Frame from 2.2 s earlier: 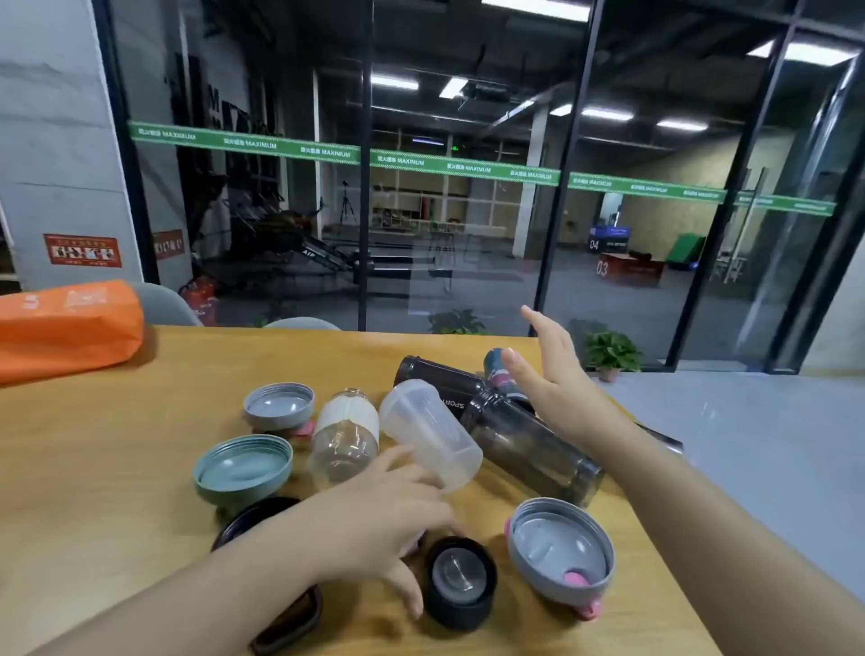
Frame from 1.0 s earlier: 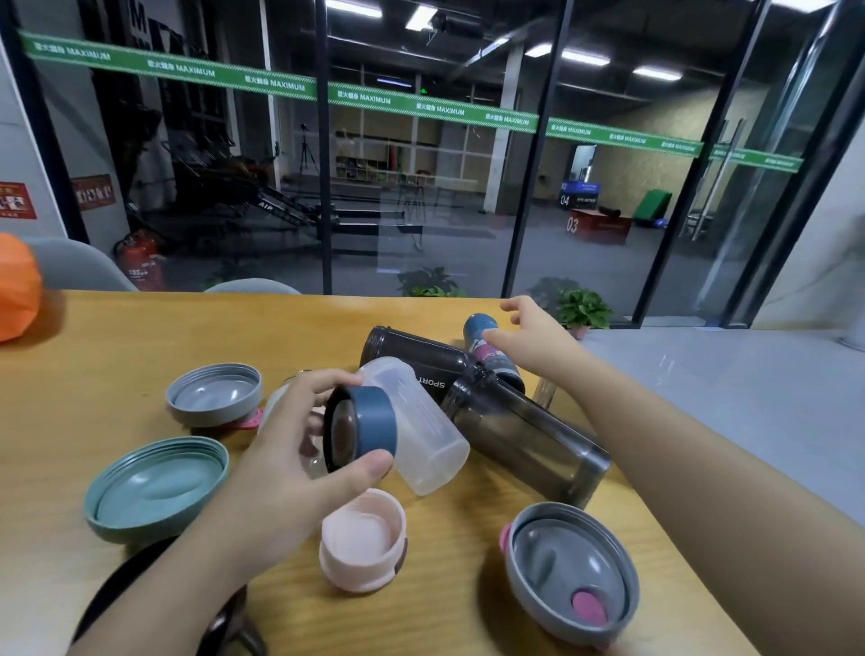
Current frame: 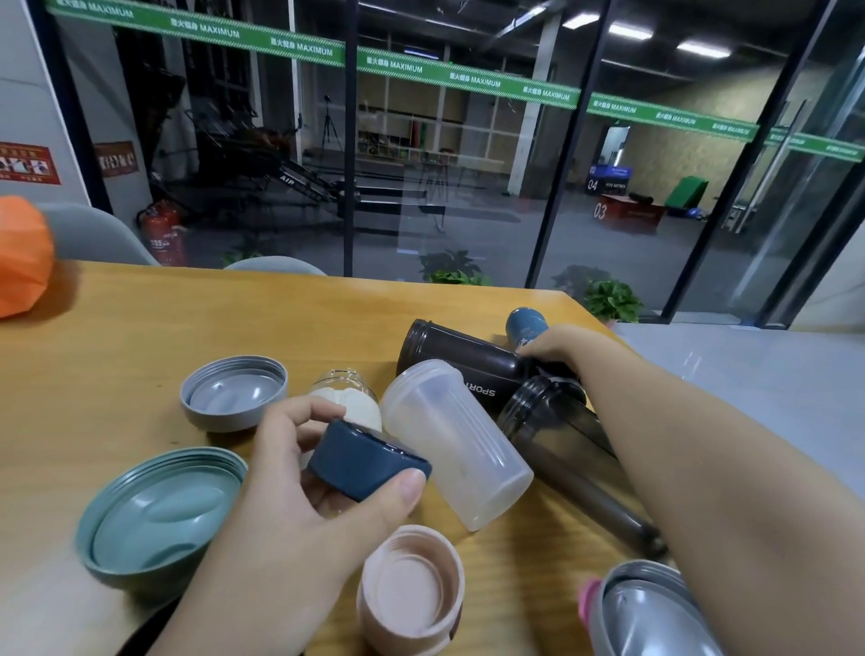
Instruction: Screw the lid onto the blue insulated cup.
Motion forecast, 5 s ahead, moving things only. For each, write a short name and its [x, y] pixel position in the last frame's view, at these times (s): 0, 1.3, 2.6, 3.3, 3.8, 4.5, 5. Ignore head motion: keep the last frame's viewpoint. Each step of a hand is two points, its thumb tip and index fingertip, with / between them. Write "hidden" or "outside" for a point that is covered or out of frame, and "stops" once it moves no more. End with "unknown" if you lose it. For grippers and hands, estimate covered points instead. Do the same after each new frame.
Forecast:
blue insulated cup: [538, 344] [506, 252] [510, 403] [506, 416] [503, 420] [507, 415] [496, 423]
blue cup lid: [368, 463] [335, 428] [358, 434] [365, 458] [382, 458] [394, 448] [382, 474]
left hand: [410, 520]/[357, 402] [372, 466]/[322, 354] [381, 476]/[366, 383] [359, 466]/[368, 442] [403, 507]/[373, 402] [438, 557]/[395, 381] [386, 510]/[349, 424]
right hand: [519, 364]/[536, 366] [517, 338]/[547, 240] [564, 430]/[545, 347] [543, 441]/[530, 361] [529, 448]/[522, 363] [529, 446]/[531, 359] [534, 438]/[525, 363]

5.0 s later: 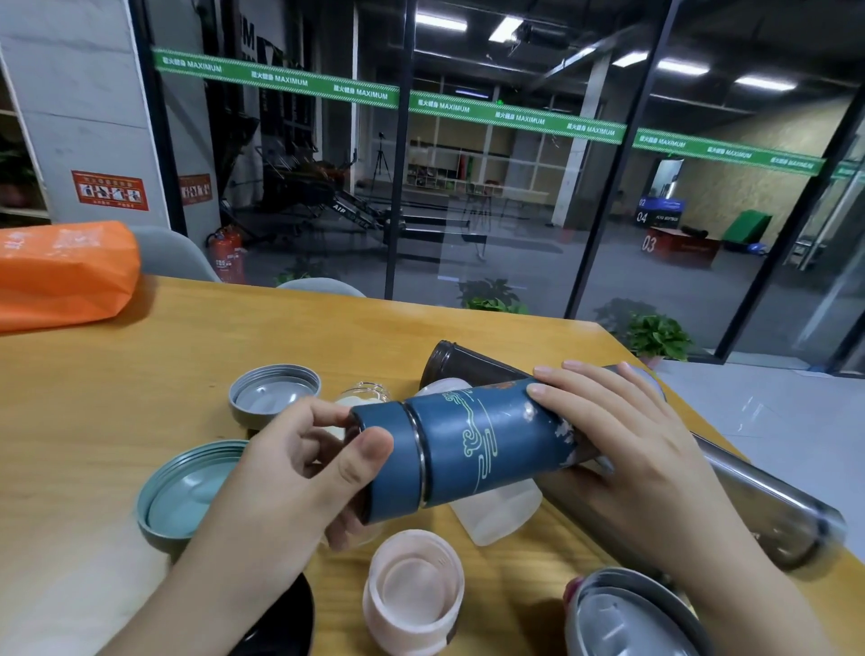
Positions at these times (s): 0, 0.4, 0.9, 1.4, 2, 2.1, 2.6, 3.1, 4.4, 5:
blue insulated cup: [500, 436] [510, 428] [504, 426] [512, 425] [506, 429] [512, 424] [514, 424] [513, 422] [517, 420] [586, 302]
blue cup lid: [385, 461] hidden [400, 457] [430, 460] [417, 462] hidden [424, 455] hidden hidden [528, 253]
left hand: [378, 479]/[364, 422] [424, 510]/[401, 416] [388, 477]/[381, 376] [439, 546]/[440, 449] [414, 518]/[403, 405] [437, 524]/[415, 392] [415, 544]/[386, 374] [425, 529]/[427, 397] [435, 566]/[404, 380] [390, 485]/[415, 433]
right hand: [542, 457]/[530, 382] [564, 438]/[545, 376] [552, 439]/[542, 375] [563, 436]/[545, 373] [561, 439]/[542, 374] [564, 439]/[546, 373] [571, 433]/[549, 371] [563, 443]/[544, 373] [570, 433]/[554, 369] [576, 354]/[600, 266]

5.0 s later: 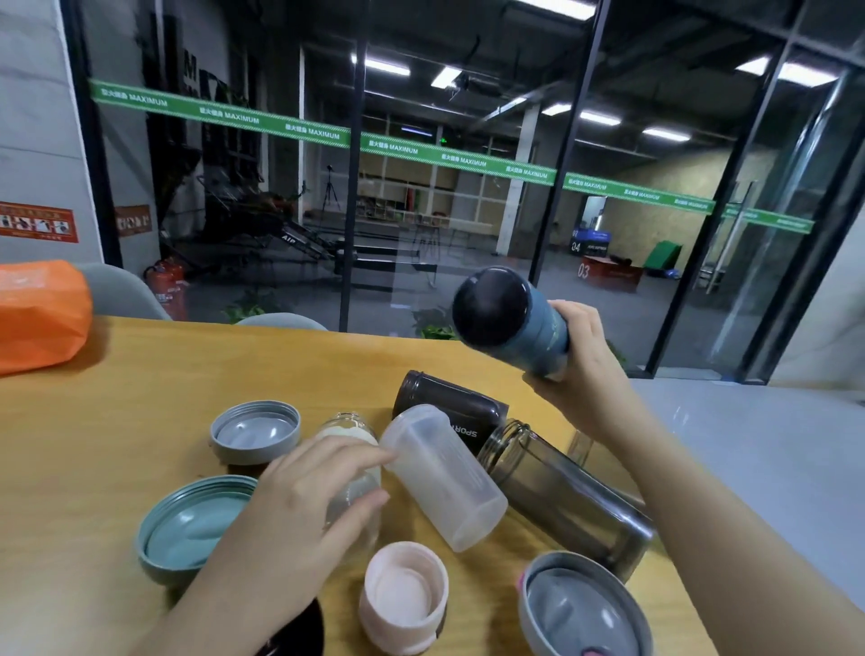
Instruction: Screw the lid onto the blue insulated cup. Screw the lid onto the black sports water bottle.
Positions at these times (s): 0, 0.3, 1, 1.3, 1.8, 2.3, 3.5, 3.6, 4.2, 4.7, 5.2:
blue insulated cup: [532, 335] [520, 337] [526, 358] [531, 359] [534, 358] [534, 358] [542, 338] stops
blue cup lid: [492, 308] [504, 275] [536, 299] [544, 302] stops
black sports water bottle: [453, 407] [453, 407] [453, 407] [453, 407] [453, 407] [453, 407] [443, 403] [445, 401] [453, 351] [462, 383] [476, 434]
black bottle lid with loop handle: [296, 632] [296, 632] [296, 632] [296, 632] [296, 632] [296, 632] [296, 632] [296, 632] [296, 632] [296, 632] outside
left hand: [387, 496]/[404, 452] [382, 494]/[393, 458] [356, 492]/[377, 479] [324, 499]/[372, 475] [347, 499]/[382, 494] [361, 497]/[379, 487] [351, 482]/[374, 470] [353, 482]/[372, 468] [357, 471]/[374, 457] [359, 508]/[376, 495] outside/[359, 514]
right hand: [528, 378]/[542, 306] [508, 374]/[530, 323] [500, 388]/[535, 360] [500, 387]/[535, 363] [505, 386]/[542, 363] [500, 365]/[534, 374] [448, 434]/[443, 383] [450, 430]/[445, 378] [449, 386]/[459, 308] [453, 419]/[470, 321] [457, 456]/[474, 339]

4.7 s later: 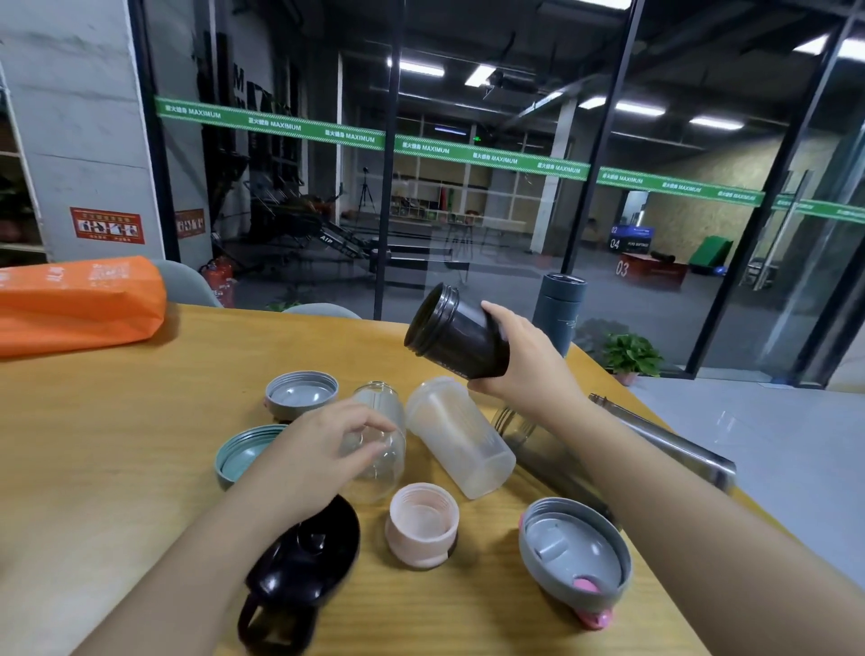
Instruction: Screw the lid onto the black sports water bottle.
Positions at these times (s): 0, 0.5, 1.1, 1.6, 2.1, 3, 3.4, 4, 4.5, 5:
black sports water bottle: [466, 338] [475, 377] [503, 404] [546, 350] [527, 305] [494, 288] [494, 291] [483, 288] [496, 305] [514, 314]
black bottle lid with loop handle: [303, 565] [305, 571] [335, 557] [381, 389] [395, 314] [414, 301] [415, 303] [421, 308] [426, 305] [423, 301]
left hand: [385, 445]/[399, 437] [390, 558]/[385, 447] [399, 559]/[398, 455] [360, 336]/[389, 342] [359, 282]/[388, 296] [402, 279]/[420, 296] [429, 277]/[399, 304] [438, 301]/[436, 312] [444, 296]/[444, 306] [447, 297]/[447, 304]
right hand: [467, 383]/[483, 299] [467, 410]/[484, 312] [484, 425]/[503, 324] [509, 398]/[556, 307] [504, 360]/[529, 292] [486, 383]/[488, 305] [479, 385]/[484, 310] [481, 389]/[489, 313] [490, 376]/[500, 335] [492, 368]/[499, 318]

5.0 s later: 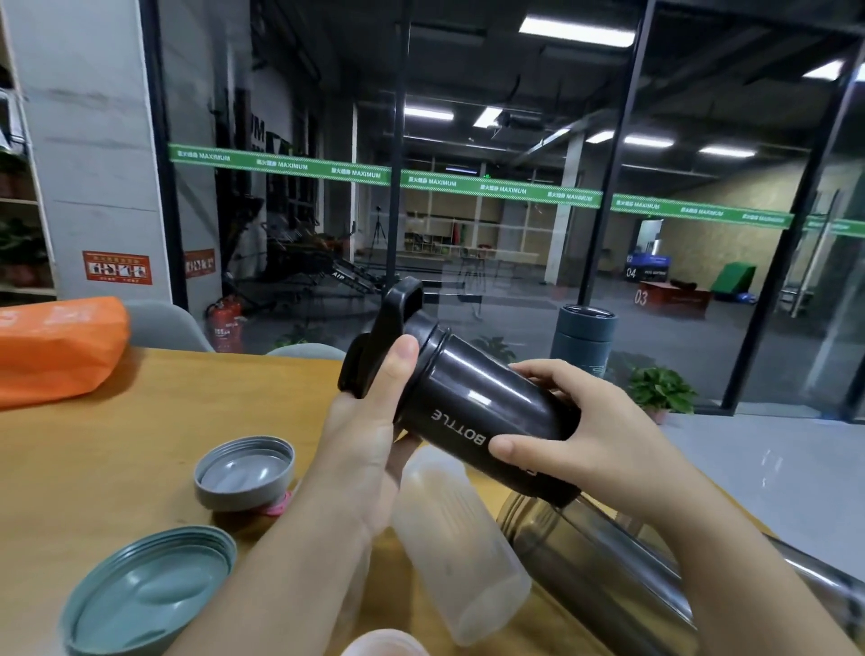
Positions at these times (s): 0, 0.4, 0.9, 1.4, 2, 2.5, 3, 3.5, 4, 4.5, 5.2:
black sports water bottle: [491, 417] [488, 436] [438, 398] [467, 401] [455, 395] [476, 399] [454, 394] [451, 414] [442, 418] [439, 418] [427, 412]
black bottle lid with loop handle: [387, 349] [387, 348] [328, 360] [350, 351] [338, 361] [354, 361] [335, 371] [337, 372] [338, 390] [333, 387] [318, 382]
left hand: [413, 345]/[425, 351] [405, 340]/[431, 354] [344, 339]/[361, 354] [369, 342]/[390, 346] [353, 339]/[371, 357] [370, 340]/[386, 348] [347, 341]/[371, 352] [352, 339]/[371, 367] [347, 348]/[376, 384] [345, 349]/[369, 386] [331, 348]/[349, 382]
right hand: [488, 451]/[498, 371] [507, 406]/[480, 433] [503, 421]/[503, 373] [537, 371]/[510, 433] [531, 386]/[512, 406] [557, 349]/[530, 432] [507, 422]/[518, 363] [525, 368]/[539, 466] [507, 473]/[508, 372] [503, 468]/[514, 390] [480, 472]/[492, 351]

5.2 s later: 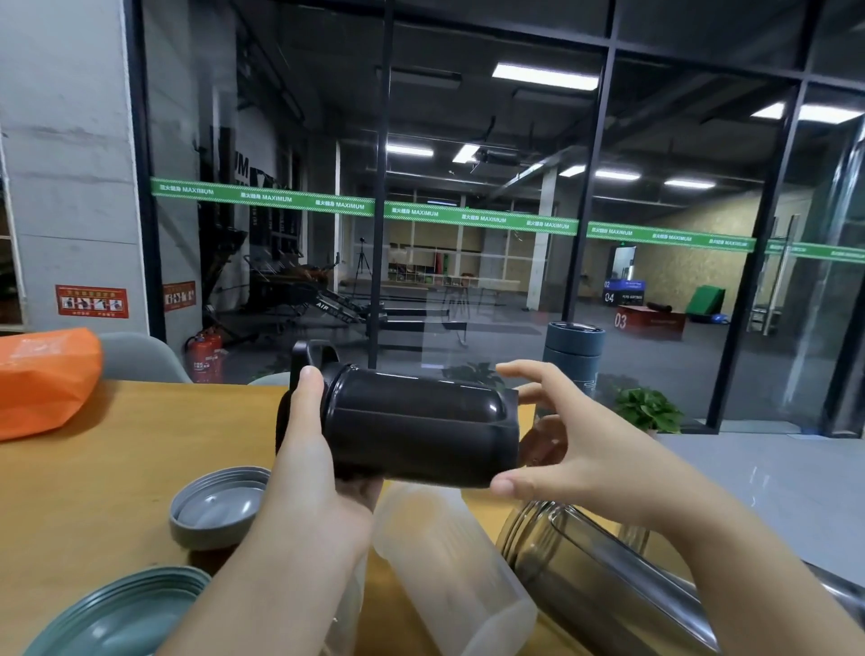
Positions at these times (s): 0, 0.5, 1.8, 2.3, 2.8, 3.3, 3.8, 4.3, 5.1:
black sports water bottle: [422, 427] [425, 429] [421, 418] [432, 436] [426, 429] [425, 425] [430, 400] [414, 364] [451, 420]
black bottle lid with loop handle: [307, 402] [312, 403] [304, 396] [315, 401] [307, 395] [308, 387] [309, 364] [337, 338] [457, 353]
left hand: [321, 366]/[339, 402] [323, 367]/[340, 409] [308, 359]/[336, 403] [327, 363]/[343, 399] [323, 361]/[334, 403] [325, 347]/[340, 387] [332, 327]/[335, 361] [381, 319]/[360, 332] [341, 459]/[311, 402]
right hand: [480, 488]/[486, 364] [487, 507]/[487, 391] [477, 493]/[479, 376] [488, 484]/[487, 393] [485, 410]/[498, 450] [495, 420]/[489, 414] [442, 442]/[452, 325] [403, 415]/[420, 316] [428, 429]/[469, 386]

